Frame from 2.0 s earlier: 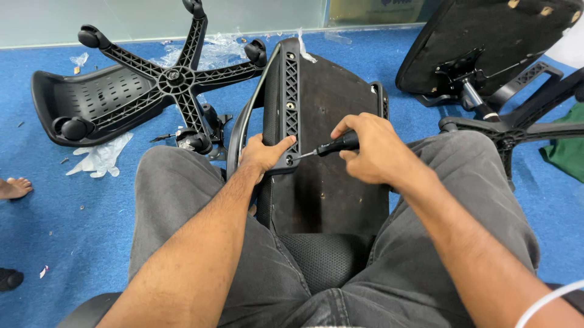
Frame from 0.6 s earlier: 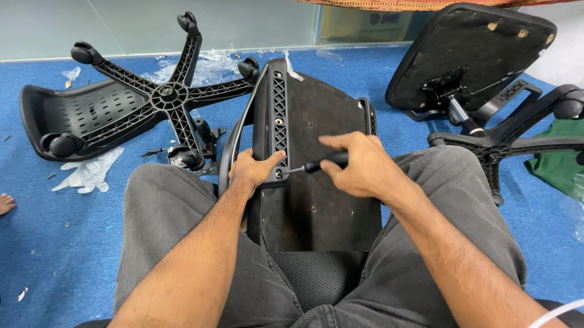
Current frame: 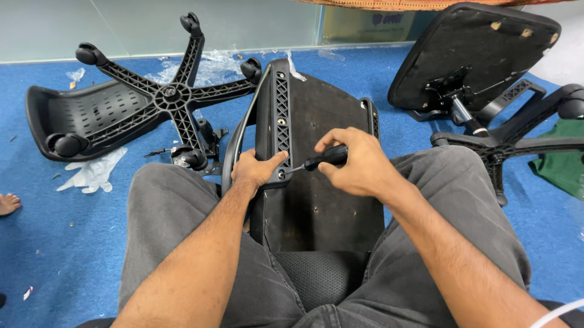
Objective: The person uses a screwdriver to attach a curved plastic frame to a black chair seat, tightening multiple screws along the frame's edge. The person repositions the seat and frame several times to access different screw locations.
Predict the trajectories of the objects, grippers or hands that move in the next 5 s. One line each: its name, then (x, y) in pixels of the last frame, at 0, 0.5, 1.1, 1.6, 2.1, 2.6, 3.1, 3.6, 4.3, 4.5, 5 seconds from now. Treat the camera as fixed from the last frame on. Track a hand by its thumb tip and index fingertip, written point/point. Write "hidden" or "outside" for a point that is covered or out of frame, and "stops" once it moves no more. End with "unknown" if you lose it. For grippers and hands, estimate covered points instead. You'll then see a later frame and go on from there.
black-handled screwdriver: (323, 159) (324, 157) (327, 162) (321, 155) (321, 152) (324, 157) (315, 162) (320, 164) (315, 155) (314, 159) (335, 151)
left hand: (287, 156)/(272, 159) (286, 156)/(271, 159) (284, 154)/(268, 153) (282, 155)/(268, 155) (283, 162)/(261, 163) (286, 158)/(262, 158) (284, 158)/(256, 158) (283, 158)/(255, 158) (281, 160)/(259, 159) (281, 160)/(263, 159) (273, 162)/(263, 160)
right hand: (319, 163)/(322, 150) (312, 155)/(335, 133) (329, 160)/(332, 152) (323, 152)/(330, 133) (326, 146)/(337, 137) (334, 139)/(344, 145) (315, 158)/(323, 155) (331, 145)/(342, 154) (310, 164)/(322, 132) (316, 152)/(320, 146) (350, 124)/(355, 128)

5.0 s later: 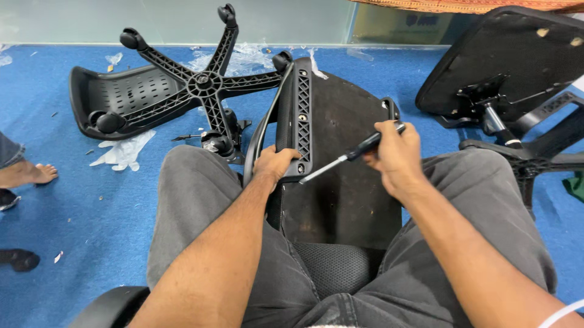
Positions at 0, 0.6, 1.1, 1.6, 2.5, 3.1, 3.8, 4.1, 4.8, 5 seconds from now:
black-handled screwdriver: (361, 149) (327, 190) (328, 205) (339, 207) (340, 183) (339, 182) (334, 176) (329, 177) stops
left hand: (297, 156)/(287, 153) (302, 163)/(279, 155) (301, 196)/(273, 148) (310, 176)/(275, 144) (308, 175)/(286, 147) (307, 178)/(287, 150) (307, 178)/(285, 150) (308, 179)/(286, 152) stops
right hand: (379, 122)/(384, 126) (324, 165)/(329, 161) (310, 171)/(310, 176) (312, 170)/(314, 181) (317, 171)/(318, 162) (315, 174)/(316, 166) (316, 172)/(316, 170) stops

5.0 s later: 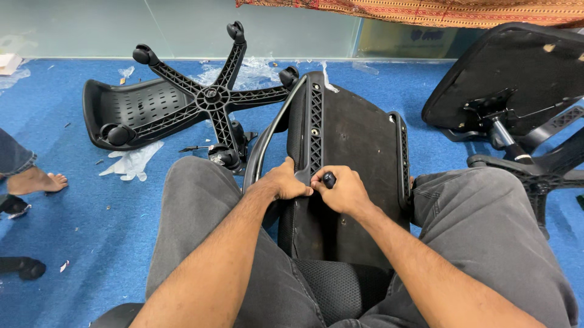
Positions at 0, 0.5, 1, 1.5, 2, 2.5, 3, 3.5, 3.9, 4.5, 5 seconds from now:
black-handled screwdriver: (332, 188) (329, 190) (328, 189) (329, 188) (328, 189) (335, 198) (342, 170) (350, 175) (346, 175) (345, 178) (344, 180)
right hand: (315, 185)/(315, 183) (313, 186)/(312, 180) (314, 183)/(312, 182) (312, 182)/(311, 180) (309, 185)/(316, 189) (316, 182)/(318, 177) (332, 149)/(345, 145) (355, 165)/(361, 164) (352, 165)/(357, 164) (353, 166)/(365, 152) (341, 180)/(358, 148)

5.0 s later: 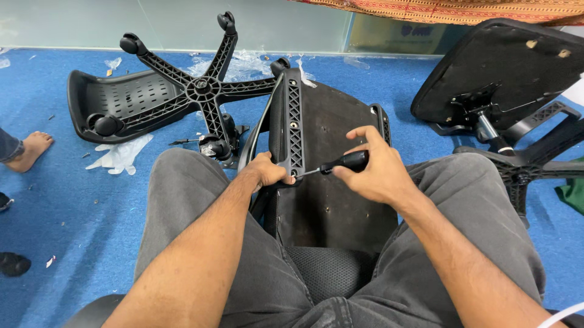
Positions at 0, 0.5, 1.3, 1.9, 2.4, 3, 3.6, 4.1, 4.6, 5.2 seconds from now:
black-handled screwdriver: (335, 166) (335, 172) (352, 152) (339, 188) (335, 170) (335, 157) (337, 149) (343, 158) (337, 183) (330, 185)
left hand: (291, 182)/(268, 158) (292, 181)/(272, 160) (292, 181)/(272, 160) (302, 175)/(279, 147) (306, 178)/(285, 151) (304, 192)/(277, 161) (301, 179)/(284, 166) (308, 155)/(281, 167) (308, 153)/(279, 153) (309, 155)/(279, 153)
right hand: (332, 166)/(348, 134) (339, 154)/(355, 163) (351, 132)/(362, 131) (322, 155)/(327, 164) (296, 145)/(321, 159) (304, 139)/(328, 151) (306, 135)/(334, 143) (304, 135)/(333, 146) (317, 150)/(323, 159) (321, 156)/(318, 162)

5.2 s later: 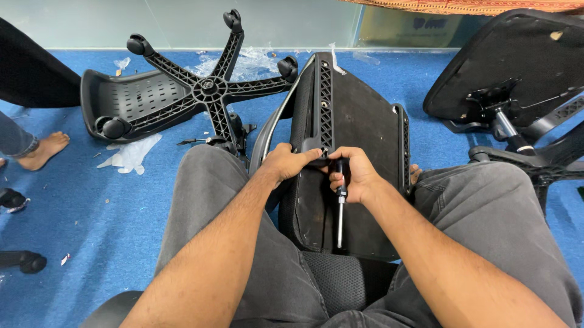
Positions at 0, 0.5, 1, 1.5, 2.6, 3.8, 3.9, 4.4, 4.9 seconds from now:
black-handled screwdriver: (341, 185) (336, 179) (349, 175) (341, 164) (344, 157) (352, 160) (354, 167) (361, 181) (357, 178)
black chair seat with curved armrest frames: (339, 159) (336, 156) (338, 157) (339, 158) (334, 160) (335, 161) (333, 160) (344, 154) (348, 151)
left hand: (319, 153)/(288, 150) (317, 148)/(291, 150) (317, 150)/(287, 149) (321, 149)/(286, 147) (318, 159)/(296, 162) (326, 158)/(300, 157) (324, 159)/(299, 164) (316, 150)/(319, 158) (325, 149)/(331, 154)
right hand: (332, 155)/(329, 161) (323, 146)/(333, 141) (326, 146)/(331, 147) (326, 147)/(328, 144) (312, 127)/(316, 130) (311, 135)/(328, 142) (315, 138)/(336, 152) (322, 206)/(358, 135) (330, 191)/(360, 127)

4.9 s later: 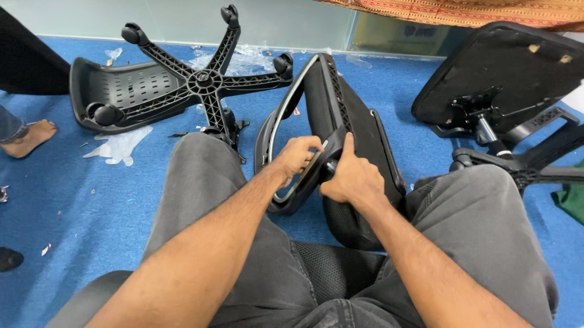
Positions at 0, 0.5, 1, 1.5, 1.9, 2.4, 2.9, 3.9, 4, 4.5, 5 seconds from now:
black-handled screwdriver: (351, 179) (352, 170) (352, 170) (345, 174) (345, 175) (343, 175) (334, 183) (339, 191) (342, 189) (348, 192) (353, 181)
black chair seat with curved armrest frames: (343, 152) (349, 148) (348, 147) (344, 152) (343, 152) (344, 152) (336, 157) (342, 152) (343, 151) (338, 128) (317, 146)
left hand: (321, 150)/(326, 155) (268, 159)/(257, 144) (258, 158)/(255, 156) (288, 148)/(285, 152) (286, 149)/(282, 152) (284, 146)/(281, 150) (316, 122)/(295, 118) (314, 92)/(299, 116) (325, 90)/(307, 110) (357, 92)/(333, 99) (343, 132)/(299, 104)
right hand: (324, 191)/(355, 130) (322, 185)/(357, 127) (320, 184)/(357, 129) (315, 188)/(350, 133) (315, 189)/(349, 134) (314, 189)/(347, 134) (310, 193)/(340, 139) (312, 197)/(339, 151) (312, 197)/(339, 151) (311, 190)/(352, 158) (334, 183)/(332, 180)

